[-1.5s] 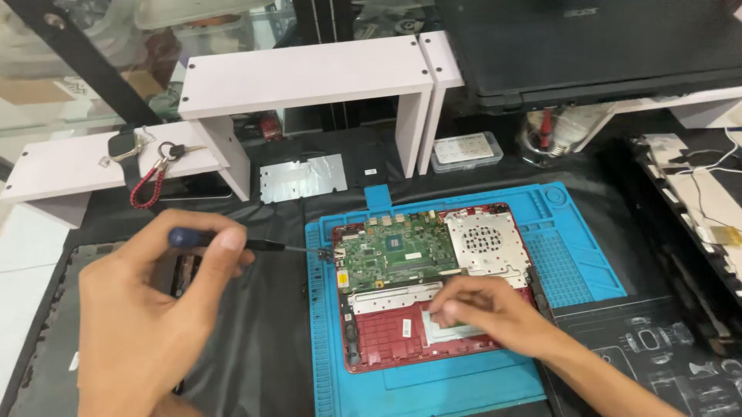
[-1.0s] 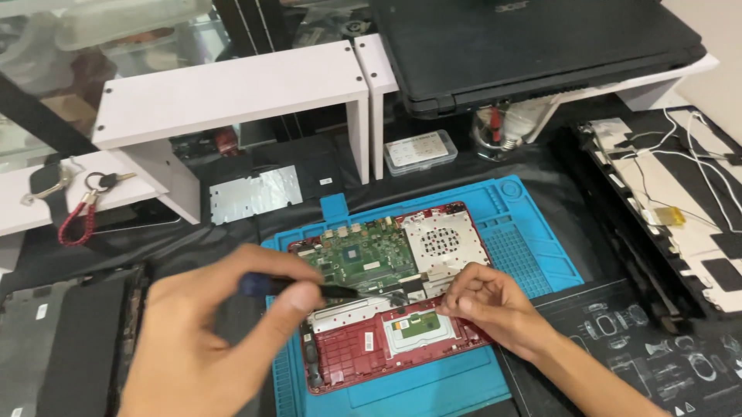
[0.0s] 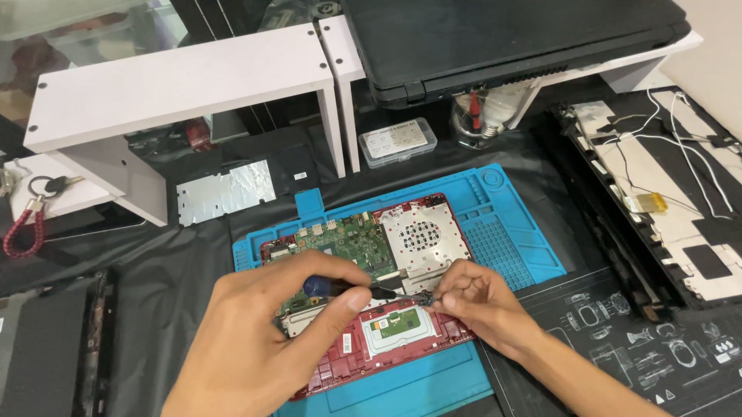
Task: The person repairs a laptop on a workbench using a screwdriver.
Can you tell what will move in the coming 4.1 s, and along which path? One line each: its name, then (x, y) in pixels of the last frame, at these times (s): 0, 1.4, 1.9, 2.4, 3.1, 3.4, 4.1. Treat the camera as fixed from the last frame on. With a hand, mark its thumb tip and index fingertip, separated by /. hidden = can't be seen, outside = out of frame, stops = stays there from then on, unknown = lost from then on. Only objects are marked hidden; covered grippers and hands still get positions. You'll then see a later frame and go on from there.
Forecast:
small black screwdriver with blue cap: (366, 292) (394, 274) (405, 284) (401, 305) (390, 302) (383, 303) (391, 291)
left hand: (355, 301)/(355, 287) (413, 280)/(392, 275) (418, 295)/(408, 284) (419, 316)/(407, 297) (416, 302)/(387, 296) (412, 303)/(381, 297) (414, 300)/(394, 285)
right hand: (444, 298)/(445, 295) (437, 307)/(430, 290) (438, 307)/(429, 290) (437, 312)/(429, 295) stops

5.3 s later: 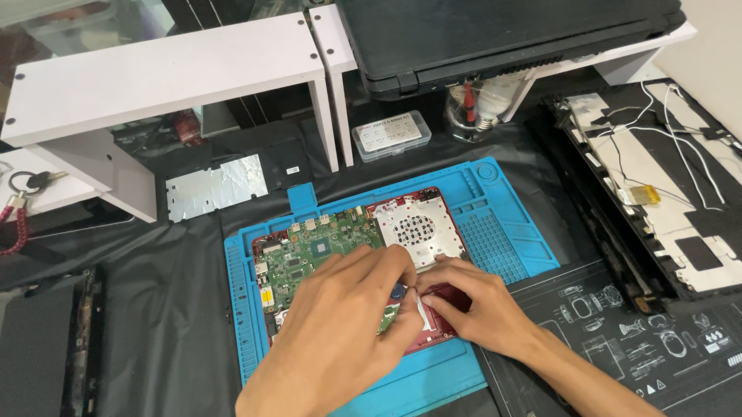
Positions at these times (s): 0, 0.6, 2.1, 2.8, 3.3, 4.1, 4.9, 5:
small black screwdriver with blue cap: (399, 293) (383, 293) (38, 380) (36, 368) (37, 346) (68, 329) (59, 341) (66, 336)
left hand: (413, 300)/(399, 286) (401, 302)/(385, 286) (9, 373)/(11, 375) (2, 362)/(16, 362) (9, 341)/(25, 342) (48, 326)/(58, 325) (30, 331)/(43, 335) (30, 333)/(51, 329)
right hand: (428, 305)/(421, 288) (423, 305)/(419, 288) (212, 338)/(196, 329) (216, 321)/(195, 311) (221, 316)/(192, 299) (220, 318)/(180, 288) (199, 331)/(194, 301) (192, 336)/(196, 309)

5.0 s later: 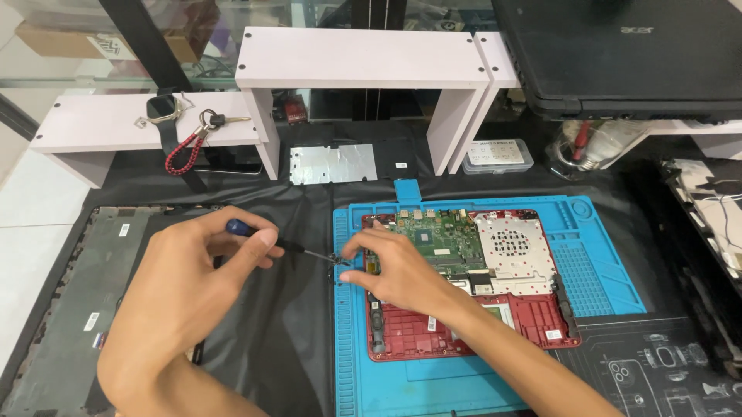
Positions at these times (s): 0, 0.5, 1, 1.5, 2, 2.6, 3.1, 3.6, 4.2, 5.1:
small black screwdriver with blue cap: (283, 244) (303, 245) (319, 249) (307, 247) (287, 238) (297, 231) (352, 226) (486, 233) (557, 255) (568, 254)
left hand: (269, 233)/(269, 236) (295, 226)/(291, 229) (312, 235)/(308, 241) (293, 237)/(293, 239) (258, 231)/(266, 227) (271, 225)/(278, 216) (330, 219)/(336, 209) (470, 226)/(469, 219) (568, 245)/(541, 243) (581, 261)/(555, 253)
right hand: (342, 279)/(346, 258) (356, 284)/(367, 271) (374, 286)/(380, 276) (394, 255)/(400, 264) (399, 248)/(391, 254) (409, 245)/(403, 250) (458, 252)/(452, 252) (533, 278)/(528, 278) (534, 311)/(536, 303) (529, 313)/(535, 303)

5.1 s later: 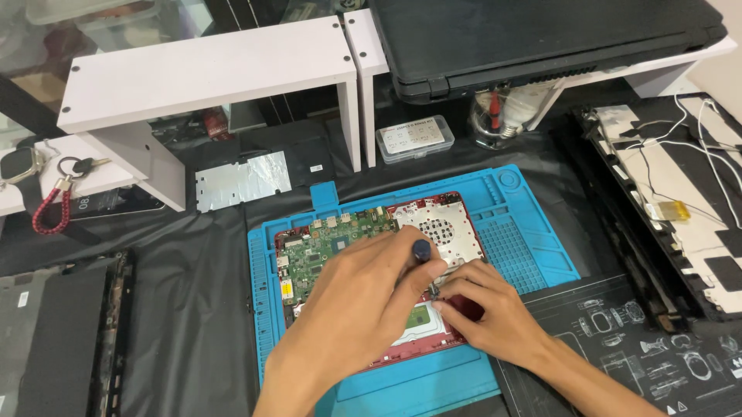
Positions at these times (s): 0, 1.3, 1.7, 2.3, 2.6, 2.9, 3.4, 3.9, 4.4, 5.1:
small black screwdriver with blue cap: (424, 261) (430, 263) (433, 262) (436, 266) (438, 266) (437, 267) (440, 269) (413, 276) (384, 284) (77, 337)
left hand: (434, 267)/(415, 260) (442, 275)/(416, 271) (443, 273)/(419, 271) (442, 277)/(425, 268) (441, 279)/(426, 267) (441, 280)/(429, 264) (429, 285)/(440, 256) (419, 288)/(426, 267) (375, 285)/(366, 275) (32, 325)/(22, 326)
right hand: (440, 309)/(443, 299) (442, 308)/(439, 294) (444, 307)/(440, 295) (442, 306)/(440, 297) (443, 305)/(441, 297) (443, 306)/(442, 298) (443, 307)/(443, 299) (444, 306)/(441, 296) (438, 302)/(439, 291) (250, 305)/(250, 301)

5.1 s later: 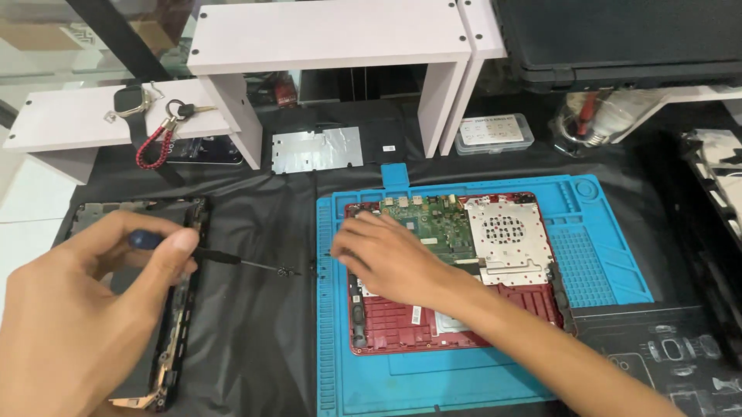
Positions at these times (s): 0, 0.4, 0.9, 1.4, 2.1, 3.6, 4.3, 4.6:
small black screwdriver with blue cap: (213, 256) (216, 261) (233, 251) (234, 249) (239, 243) (412, 242) (533, 249) (536, 256)
left hand: (186, 236)/(171, 236) (185, 244)/(177, 248) (211, 234)/(202, 238) (217, 227)/(208, 235) (209, 222)/(201, 227) (401, 228)/(386, 217) (555, 255)/(523, 244) (555, 266)/(528, 254)
right hand: (343, 262)/(341, 258) (324, 259)/(320, 258) (330, 262)/(323, 257) (328, 268)/(320, 257) (326, 282)/(323, 270) (462, 278)/(462, 270) (520, 299)/(515, 281) (523, 300)/(519, 287)

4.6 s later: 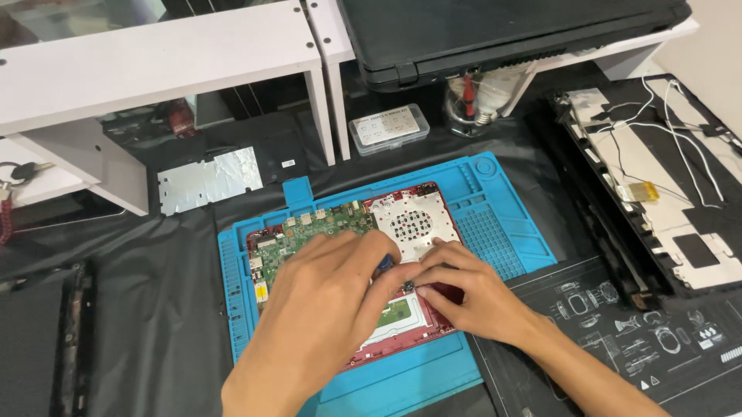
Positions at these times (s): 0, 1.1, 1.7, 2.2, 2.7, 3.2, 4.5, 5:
small black screwdriver with blue cap: (387, 266) hidden (389, 288) (353, 287) (328, 294) (341, 309) (337, 325) (338, 329)
left hand: (405, 272)/(381, 265) (421, 314)/(423, 267) (388, 294)/(375, 266) (338, 290)/(335, 281) (305, 294)/(295, 298) (321, 304)/(315, 313) (317, 318)/(311, 324) (320, 318)/(315, 325)
right hand: (422, 295)/(416, 283) (424, 297)/(412, 278) (423, 303)/(416, 291) (415, 303)/(413, 289) (432, 274)/(430, 265) (420, 296)/(410, 287) (418, 307)/(414, 288) (417, 312)/(414, 301)

